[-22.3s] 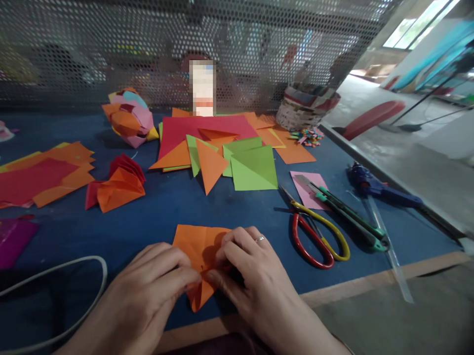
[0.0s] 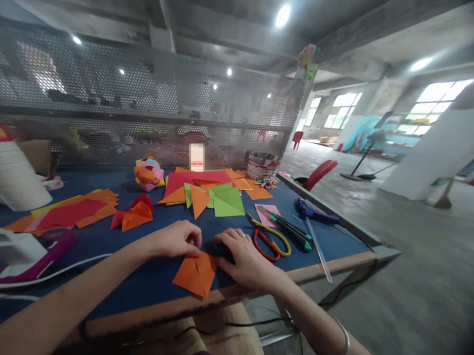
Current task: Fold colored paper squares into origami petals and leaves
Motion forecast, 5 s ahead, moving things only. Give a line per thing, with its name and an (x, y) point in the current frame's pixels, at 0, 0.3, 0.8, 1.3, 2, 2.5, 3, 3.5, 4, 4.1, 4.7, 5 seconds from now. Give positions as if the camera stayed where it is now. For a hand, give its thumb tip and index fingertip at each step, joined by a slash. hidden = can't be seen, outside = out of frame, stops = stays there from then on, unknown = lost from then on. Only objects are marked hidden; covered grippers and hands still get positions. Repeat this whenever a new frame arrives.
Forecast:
orange origami paper square: (196, 274) (195, 242) (176, 204) (182, 204) (182, 207) (183, 205) (179, 209) (177, 208) (178, 205) (180, 204) (187, 201) (186, 202)
left hand: (206, 250)/(202, 245) (194, 224)/(193, 220) (170, 195)/(168, 194) (177, 197)/(176, 192) (179, 200)/(178, 195) (179, 199)/(178, 195) (174, 193)/(176, 193) (169, 191)/(170, 191) (185, 200)/(186, 198) (181, 200)/(182, 200) (179, 199)/(178, 196) (177, 195)/(173, 190)
right hand: (221, 260)/(210, 245) (202, 237)/(201, 224) (176, 205)/(177, 205) (182, 207)/(183, 205) (182, 209)/(184, 206) (183, 208)/(185, 205) (181, 211)/(184, 208) (181, 212)/(184, 209) (181, 211)/(184, 208) (182, 209)/(185, 206) (186, 204)/(188, 202) (187, 202)/(187, 203)

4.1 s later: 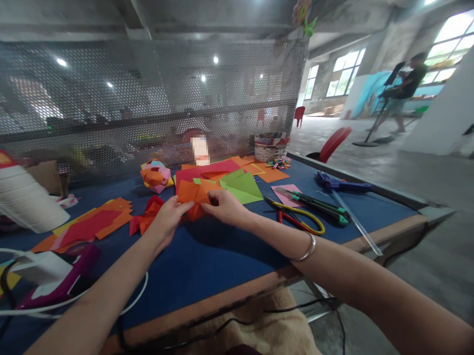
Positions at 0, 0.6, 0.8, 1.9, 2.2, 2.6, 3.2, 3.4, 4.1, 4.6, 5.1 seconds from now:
orange origami paper square: (193, 199) (199, 195) (199, 196) (199, 200) (199, 202) (201, 202) (202, 196) (203, 195) (204, 197) (203, 197) (201, 201)
left hand: (194, 195)/(195, 195) (191, 194)/(189, 192) (189, 190)/(183, 186) (196, 198)/(189, 187) (196, 197)/(189, 188) (195, 197)/(190, 190) (196, 196)/(190, 185) (194, 195)/(189, 185) (196, 199)/(192, 191) (194, 199)/(189, 192) (194, 199)/(188, 192)

